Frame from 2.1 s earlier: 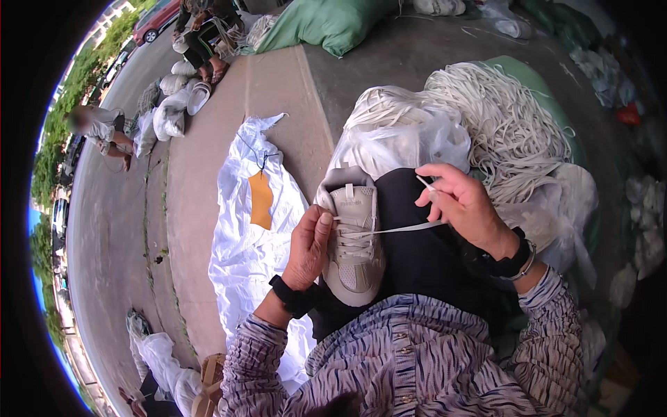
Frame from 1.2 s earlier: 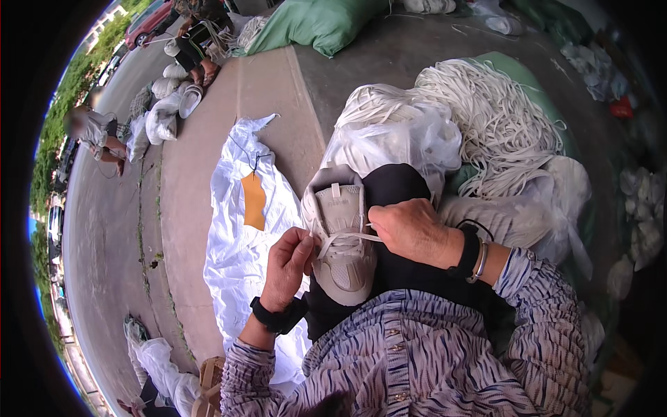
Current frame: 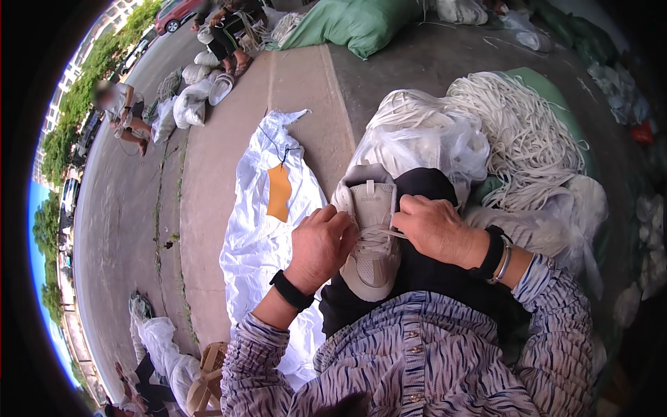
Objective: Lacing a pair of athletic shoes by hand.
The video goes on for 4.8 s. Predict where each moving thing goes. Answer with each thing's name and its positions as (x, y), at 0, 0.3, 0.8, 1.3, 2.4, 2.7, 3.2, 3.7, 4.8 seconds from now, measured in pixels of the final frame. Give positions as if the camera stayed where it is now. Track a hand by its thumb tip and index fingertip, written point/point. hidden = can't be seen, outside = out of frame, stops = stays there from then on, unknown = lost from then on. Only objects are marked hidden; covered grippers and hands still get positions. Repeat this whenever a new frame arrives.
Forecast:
flat off-white shoelace: (373, 236) (370, 239) (366, 242) (387, 232) (387, 236) (386, 236) (407, 227) (395, 231) (380, 232)
left hand: (348, 233)/(346, 229) (349, 231)/(358, 216) (364, 218)/(360, 216) (355, 217)/(356, 212) (360, 222)/(365, 217) (364, 220)/(371, 210) (381, 223)/(377, 219) (380, 229)/(382, 220) (351, 224)/(352, 222)
right hand: (406, 227)/(406, 226) (401, 223)/(403, 221) (393, 226)/(393, 223) (400, 154)/(395, 165) (401, 191)/(388, 196) (401, 189)/(388, 188) (407, 183)/(405, 182) (389, 199)/(387, 198) (384, 220)/(391, 217)

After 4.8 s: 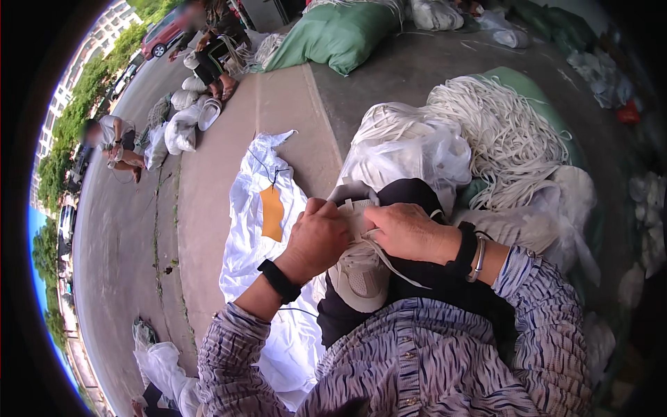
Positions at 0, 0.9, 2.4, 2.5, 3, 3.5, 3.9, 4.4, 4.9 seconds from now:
flat off-white shoelace: (367, 244) (365, 249) (370, 238) (368, 237) (356, 245) (357, 242) (353, 244) (352, 241) (357, 241)
left hand: (339, 239)/(340, 237) (352, 251)/(355, 260) (342, 249)/(340, 246) (335, 251)/(335, 246) (332, 240)/(331, 236) (324, 251)/(318, 251) (300, 228)/(301, 232) (267, 233)/(270, 230) (293, 232)/(285, 209)
right hand: (369, 232)/(375, 229) (377, 254)/(392, 248) (395, 254)/(385, 244) (402, 218)/(394, 210) (378, 233)/(377, 223) (424, 207)/(418, 201) (378, 239)/(381, 236) (504, 166)/(496, 166) (428, 203)/(414, 184)

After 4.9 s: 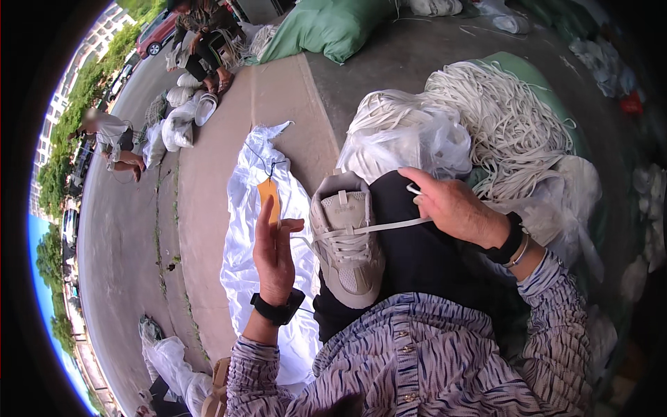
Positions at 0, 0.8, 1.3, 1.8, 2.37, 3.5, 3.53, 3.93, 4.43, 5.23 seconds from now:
beige athletic shoe: (347, 241) (346, 241) (348, 241) (346, 243) (346, 245) (344, 248) (344, 247) (347, 247) (325, 257) (349, 243)
flat off-white shoelace: (351, 235) (348, 238) (351, 238) (349, 241) (350, 242) (338, 246) (338, 245) (341, 232) (331, 228) (357, 228)
left hand: (285, 227)/(276, 204) (308, 237)/(318, 242) (319, 241)/(324, 250) (318, 238)/(325, 248) (322, 238)/(322, 229) (323, 207)/(334, 217) (321, 208)/(334, 216) (321, 204)/(330, 195) (300, 181)/(317, 202) (327, 247)/(331, 237)
right hand: (425, 194)/(411, 174) (386, 226)/(395, 230) (384, 220)/(393, 224) (378, 225)/(386, 227) (380, 220)/(380, 216) (337, 218)/(338, 212) (335, 225)/(335, 219) (454, 56)/(440, 68) (535, 63)/(516, 77) (397, 190)/(399, 190)

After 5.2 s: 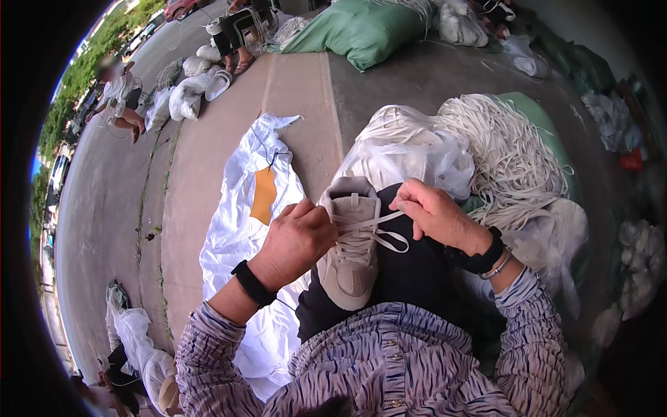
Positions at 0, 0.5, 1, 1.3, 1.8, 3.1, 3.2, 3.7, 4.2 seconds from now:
left hand: (326, 244)/(332, 234) (321, 237)/(320, 232) (341, 231)/(336, 222) (332, 223)/(327, 217) (237, 215)/(234, 219) (273, 211)/(262, 203) (333, 235)/(314, 219) (303, 213)/(300, 191) (307, 227)/(311, 231)
right hand: (402, 201)/(403, 202) (411, 193)/(410, 191) (395, 257)/(395, 247) (402, 254)/(403, 244) (385, 224)/(387, 221) (391, 212)/(392, 212) (386, 221)/(391, 222) (381, 223)/(386, 223) (376, 224)/(381, 224)

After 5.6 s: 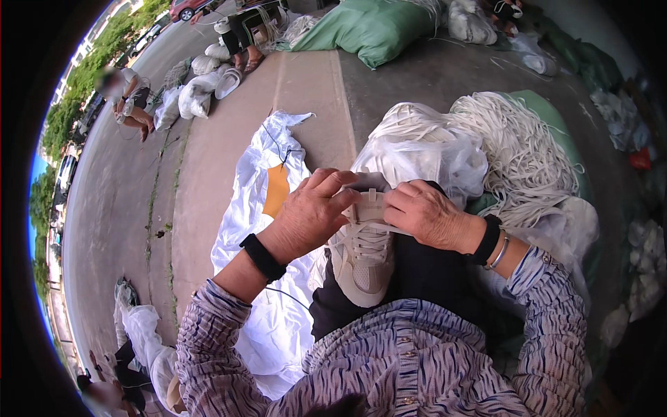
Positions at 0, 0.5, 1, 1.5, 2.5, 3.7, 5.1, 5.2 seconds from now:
left hand: (346, 218)/(351, 206) (362, 226)/(363, 218) (352, 223)/(353, 216) (354, 223)/(354, 218) (355, 201)/(356, 200) (326, 211)/(335, 223) (349, 254)/(347, 250) (348, 251)/(344, 248)
right hand: (402, 216)/(395, 212) (390, 223)/(392, 221) (391, 218)/(393, 217) (392, 216)/(394, 215) (365, 204)/(363, 194) (467, 136)/(461, 147) (391, 214)/(393, 214) (392, 218)/(394, 216)

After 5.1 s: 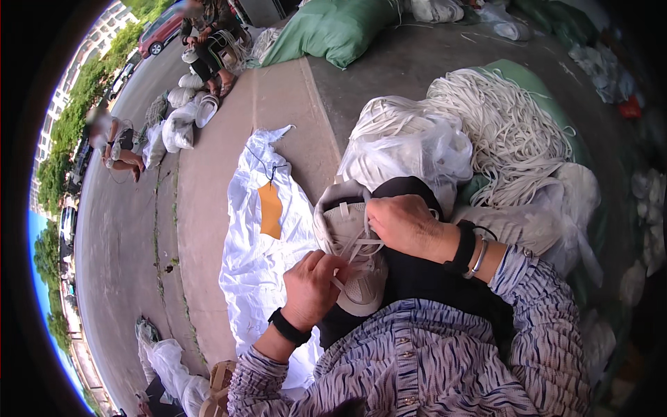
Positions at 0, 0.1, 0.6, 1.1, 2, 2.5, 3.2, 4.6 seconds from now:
beige athletic shoe: (352, 248) (352, 247) (352, 250) (353, 248) (354, 249) (352, 250) (353, 251) (333, 254)
flat off-white shoelace: (359, 249) (357, 245) (356, 245) (357, 245) (357, 246) (354, 245) (356, 242) (332, 249)
left hand: (341, 263)/(337, 261) (339, 261)/(335, 259) (328, 239)/(323, 247) (278, 224)/(287, 232) (323, 228)/(328, 231) (325, 225)/(328, 232) (326, 219)/(331, 232) (278, 244)/(290, 259)
right hand: (377, 217)/(379, 217) (378, 221)/(380, 219) (380, 215)/(376, 212) (377, 217)/(374, 213) (362, 209)/(366, 208) (344, 220)/(341, 219) (360, 202)/(360, 202) (366, 239)/(373, 231)

